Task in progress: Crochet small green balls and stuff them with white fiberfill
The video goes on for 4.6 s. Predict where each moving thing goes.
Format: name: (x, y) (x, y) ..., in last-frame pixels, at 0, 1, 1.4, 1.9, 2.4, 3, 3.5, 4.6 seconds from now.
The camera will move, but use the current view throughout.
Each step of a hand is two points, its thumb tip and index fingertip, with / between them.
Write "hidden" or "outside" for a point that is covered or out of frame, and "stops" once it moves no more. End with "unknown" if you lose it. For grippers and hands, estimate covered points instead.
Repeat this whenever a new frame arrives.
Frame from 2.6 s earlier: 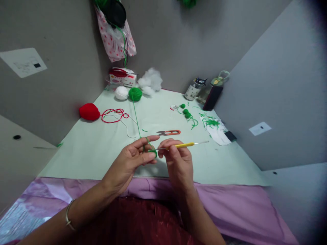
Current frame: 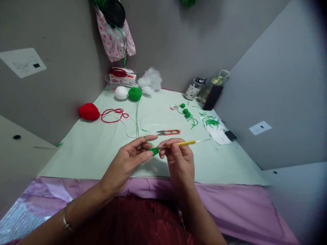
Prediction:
yellow-handled crochet hook: (184, 144) (188, 154) (187, 147) (183, 143) (185, 142) (187, 169) (168, 176) (188, 144)
small green crochet piece in progress: (154, 151) (154, 150) (152, 150) (149, 154) (154, 152) stops
right hand: (173, 143)/(166, 145) (162, 149)/(157, 147) (170, 145)/(164, 144) (175, 141)/(168, 144) (176, 142)/(169, 145) (164, 157)/(158, 151) (160, 156)/(153, 150) (176, 144)/(168, 147)

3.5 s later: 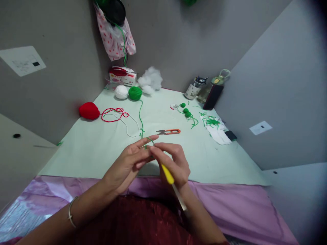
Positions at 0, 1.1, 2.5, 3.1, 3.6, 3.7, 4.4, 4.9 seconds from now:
yellow-handled crochet hook: (168, 176) (188, 144) (186, 145) (170, 176) (188, 145) (190, 148) (173, 182) (189, 151)
left hand: (156, 147)/(157, 135) (155, 149)/(153, 131) (157, 149)/(159, 137) (160, 154)/(156, 135) (156, 152)/(156, 137) (156, 152)/(155, 137) (159, 156)/(155, 135) (158, 149)/(159, 135)
right hand: (160, 155)/(153, 149) (176, 143)/(168, 146) (171, 144)/(164, 144) (159, 155)/(152, 148) (176, 145)/(167, 147) (173, 148)/(165, 148) (158, 160)/(150, 152) (168, 148)/(161, 145)

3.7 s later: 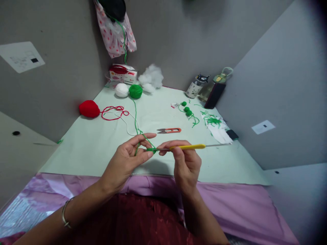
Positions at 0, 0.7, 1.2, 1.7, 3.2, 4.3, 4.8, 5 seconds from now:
yellow-handled crochet hook: (191, 147) (172, 180) (189, 150) (185, 149) (183, 159) (194, 159) (195, 154) (187, 154)
right hand: (173, 147)/(164, 146) (158, 158)/(150, 150) (168, 146)/(160, 143) (167, 145)/(161, 144) (160, 150)/(155, 143) (169, 154)/(160, 148) (175, 149)/(166, 147) (166, 147)/(159, 146)

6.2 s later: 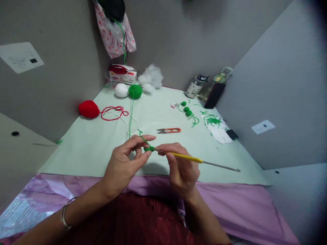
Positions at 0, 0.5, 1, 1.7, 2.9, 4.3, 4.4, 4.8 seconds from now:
yellow-handled crochet hook: (192, 159) (195, 151) (191, 157) (189, 147) (188, 147) (172, 173) (170, 174) (187, 146)
right hand: (167, 155)/(160, 149) (176, 147)/(166, 146) (169, 151)/(163, 145) (173, 146)/(164, 147) (170, 145)/(163, 144) (156, 155)/(151, 147) (158, 156)/(153, 148) (168, 144)/(162, 142)

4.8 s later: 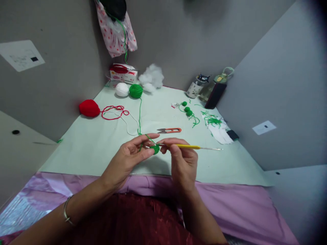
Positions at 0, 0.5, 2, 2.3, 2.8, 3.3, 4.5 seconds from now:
yellow-handled crochet hook: (188, 146) (183, 178) (193, 150) (166, 182) (176, 172) (186, 147) (170, 178)
right hand: (169, 144)/(163, 142) (160, 159)/(151, 153) (174, 148)/(164, 146) (159, 158)/(151, 151) (160, 154)/(153, 148) (168, 145)/(161, 144) (158, 156)/(153, 149)

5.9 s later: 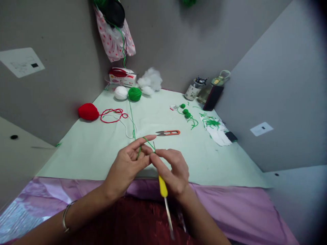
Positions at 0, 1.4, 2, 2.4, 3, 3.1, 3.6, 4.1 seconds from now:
yellow-handled crochet hook: (163, 188) (187, 145) (186, 141) (190, 162) (191, 151) (192, 150) (184, 156) (182, 153)
left hand: (158, 154)/(156, 136) (154, 148)/(157, 136) (158, 146)/(158, 136) (156, 148)/(154, 138) (156, 144)/(155, 134) (154, 145)/(154, 135) (157, 149)/(155, 135) (158, 150)/(158, 138)
right hand: (156, 162)/(148, 158) (177, 143)/(171, 144) (177, 140)/(169, 144) (167, 155)/(157, 151) (170, 146)/(163, 147) (173, 146)/(165, 147) (162, 152)/(155, 147) (163, 148)/(158, 147)

